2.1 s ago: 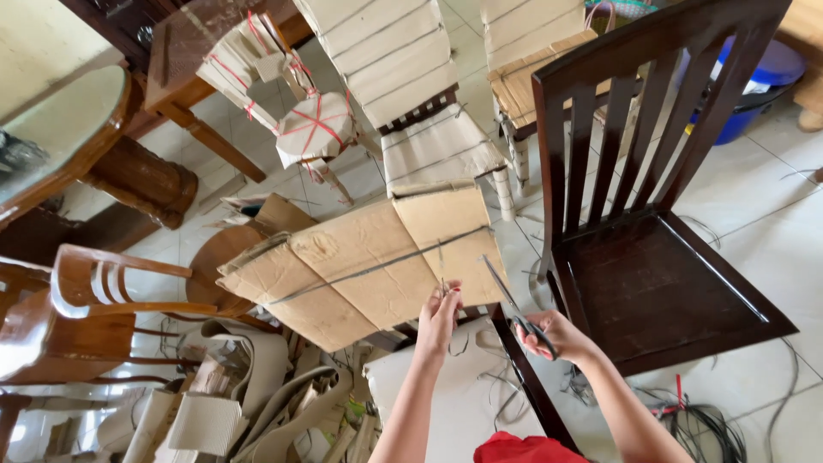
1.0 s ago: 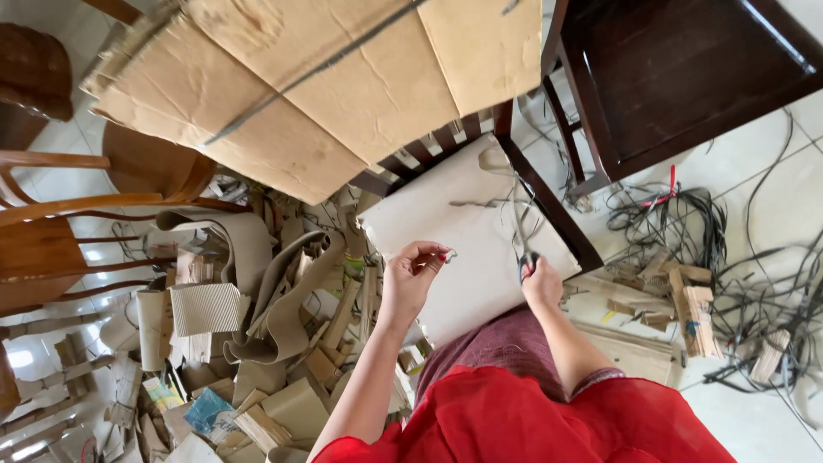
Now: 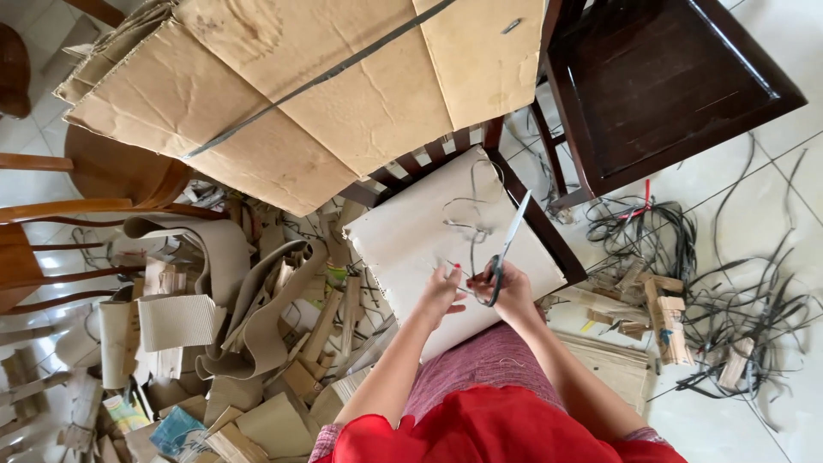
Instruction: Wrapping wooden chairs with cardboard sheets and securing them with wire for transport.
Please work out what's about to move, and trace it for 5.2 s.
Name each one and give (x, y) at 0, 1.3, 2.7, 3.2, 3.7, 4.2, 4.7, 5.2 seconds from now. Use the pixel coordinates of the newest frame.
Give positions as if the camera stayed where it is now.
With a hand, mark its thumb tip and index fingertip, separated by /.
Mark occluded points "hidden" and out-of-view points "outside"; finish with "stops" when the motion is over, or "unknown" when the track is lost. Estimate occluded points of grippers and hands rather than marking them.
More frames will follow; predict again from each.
scissors with red-black handles: (503, 255) (522, 263) hidden hidden hidden (514, 268) stops
long dark tying strap: (473, 219) (468, 231) outside (548, 37) (554, 76) (518, 146) (508, 157) (374, 155)
short dark strap offcut: (453, 277) (476, 264) stops
left hand: (459, 264)/(448, 267) (439, 258)/(451, 259) (16, 64)/(37, 69) (262, 190)/(267, 190) (245, 227)/(259, 225) (279, 252)/(289, 246) (415, 175)/(423, 177) (491, 112)/(494, 118)
right hand: (464, 288)/(481, 279) (501, 284)/(500, 293) outside (546, 36)/(544, 41) (580, 90)/(582, 87) (538, 167)/(529, 163) (506, 212)/(493, 203) (488, 224)/(481, 217)

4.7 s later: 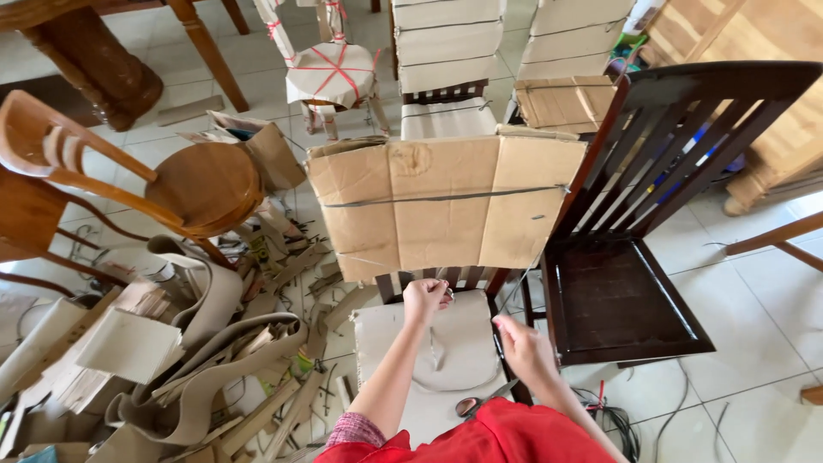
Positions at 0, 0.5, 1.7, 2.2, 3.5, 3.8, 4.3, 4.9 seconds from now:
scissors with red-black handles: (486, 399) (486, 399) (486, 399) (490, 398) (572, 319) (568, 328) stops
long dark tying strap: (512, 296) (425, 257) (370, 338) (370, 358) (368, 336) (372, 345) (352, 355) (369, 357)
left hand: (445, 282)/(449, 287) (511, 260)/(510, 266) (447, 395)/(454, 402) (427, 409)/(437, 416) (446, 389)/(451, 391) (452, 391)/(460, 398) (428, 406)/(437, 412) (420, 396)/(431, 402)
right hand: (504, 330)/(496, 320) (489, 333)/(486, 326) (518, 384)/(511, 386) (482, 397)/(494, 418) (561, 332)/(567, 339) (499, 370)/(508, 382) (513, 374)/(516, 378) (499, 372)/(500, 377)

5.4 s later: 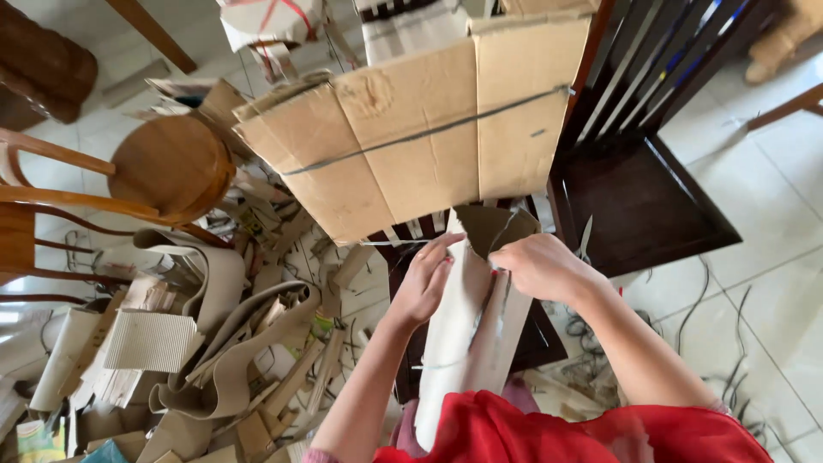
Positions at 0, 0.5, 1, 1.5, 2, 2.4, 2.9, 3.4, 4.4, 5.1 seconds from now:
pale corrugated cardboard sheet: (469, 322) (453, 328) (380, 349) (388, 336) (444, 304) (436, 298) (422, 314) (444, 302) (499, 239) (433, 121)
long dark tying strap: (392, 242) (368, 264) (339, 347) (381, 330) (400, 272) (387, 290) (396, 282) (361, 290) (720, 155) (342, 161)
left hand: (448, 257)/(453, 270) (422, 296)/(417, 307) (348, 413)/(332, 434) (383, 376)/(372, 394) (435, 336)/(426, 350) (461, 345)/(453, 351) (490, 340)/(476, 345) (466, 335)/(449, 344) (430, 356)/(411, 314) (297, 99)/(266, 127)
right hand: (511, 265)/(517, 276) (495, 228)/(500, 225) (533, 232)/(540, 237) (458, 277)/(454, 294) (515, 263)/(522, 264) (555, 208)/(546, 189) (511, 238)/(519, 212) (568, 225)/(586, 250) (650, 168)/(687, 175) (544, 30)/(586, 29)

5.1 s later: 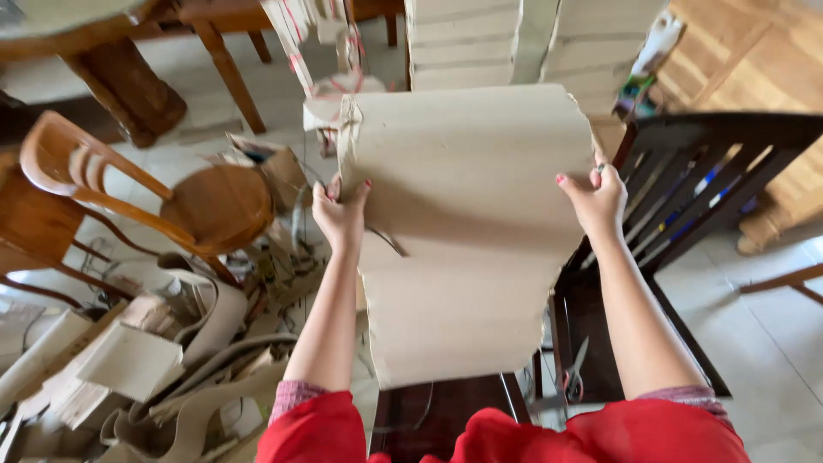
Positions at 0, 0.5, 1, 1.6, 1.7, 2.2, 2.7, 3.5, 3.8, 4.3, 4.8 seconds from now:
pale corrugated cardboard sheet: (463, 225) (455, 218) (444, 229) (452, 243) (449, 241) (457, 238) stops
long dark tying strap: (383, 239) (356, 214) (299, 205) (587, 231) (581, 233) (606, 259) (653, 285) (607, 242) (602, 215) (611, 228) (540, 329)
left hand: (365, 186)/(335, 200) (356, 143)/(326, 156) (350, 138)/(323, 155) (366, 213)/(347, 233) (371, 227)/(347, 245) (340, 283)/(352, 310) (236, 317)/(249, 295) (226, 249)/(239, 247) (219, 268)/(220, 265) (241, 316)/(248, 297) (244, 335)/(251, 335)
right hand: (561, 179)/(593, 186) (575, 206)/(600, 218) (518, 260)/(541, 272) (548, 240)/(580, 251) (545, 242)/(579, 253) (651, 259)/(631, 292) (809, 289)/(767, 282) (654, 219)/(642, 224) (630, 190)/(619, 190) (662, 205)/(666, 200) (547, 355)/(547, 370)

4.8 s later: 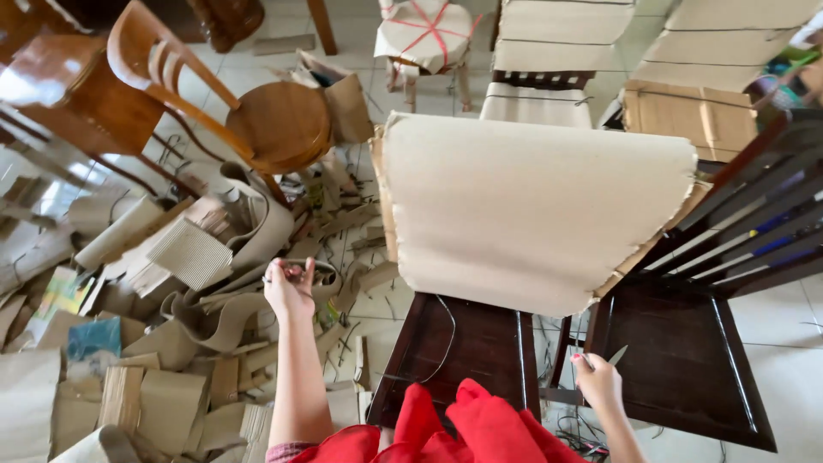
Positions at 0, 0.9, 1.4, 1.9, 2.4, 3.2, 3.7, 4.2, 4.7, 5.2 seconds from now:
long dark tying strap: (577, 332) (601, 309) (226, 175) (162, 299) (200, 301) (306, 315) (434, 230) (530, 125) (666, 243) (353, 218)
left hand: (278, 263)/(284, 265) (262, 167)/(271, 169) (167, 123)/(183, 142) outside (185, 308)/(202, 315) (291, 311)/(313, 315) (290, 190)/(305, 211) (340, 88)/(353, 99) (342, 209)/(334, 221) (333, 227)/(335, 227)
right hand: (576, 356)/(572, 370) (605, 328)/(610, 322) (570, 338)/(584, 329) (299, 257)/(294, 261) (223, 291)/(219, 294) (327, 327)/(340, 349) (623, 263)/(607, 262) (723, 164)/(715, 166) (694, 272)/(678, 276) (610, 310)/(608, 303)

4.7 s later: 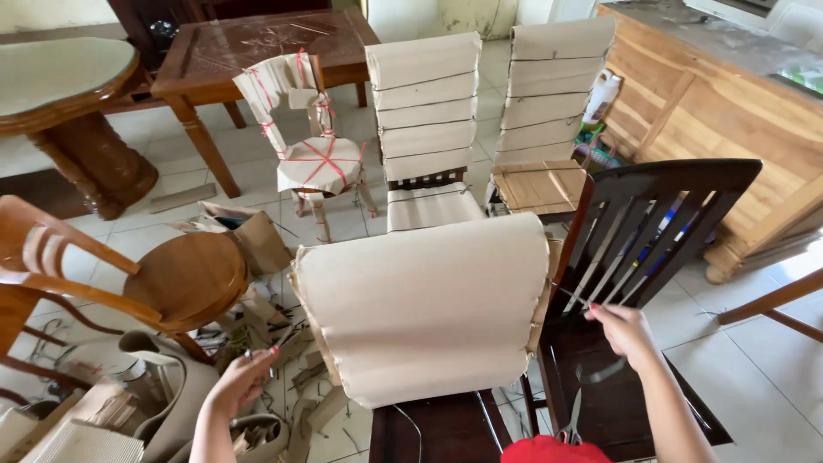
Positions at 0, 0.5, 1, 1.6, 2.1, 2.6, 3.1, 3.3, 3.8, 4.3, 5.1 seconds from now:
long dark tying strap: (566, 293) (292, 358) (361, 353) (381, 339) (429, 325) (435, 323) (448, 308) (447, 304) (456, 311) (437, 311) (416, 307)
left hand: (277, 351)/(270, 366) (272, 374)/(274, 373) (422, 426)/(432, 422) (468, 375)/(455, 362) (553, 412)/(531, 359) (501, 325)/(519, 333) (579, 281)/(569, 275) (590, 275)/(587, 276) (593, 288)/(594, 301) (586, 278)/(586, 287) (543, 287)/(551, 286)
right hand: (596, 309)/(587, 317) (549, 366)/(545, 359) (482, 410)/(493, 421) (441, 384)/(437, 389) (525, 325)/(523, 327) (609, 297)/(596, 304) (653, 299)/(639, 300) (634, 315)/(622, 322) (641, 288)/(625, 292) (607, 295)/(600, 292) (575, 387)/(566, 388)

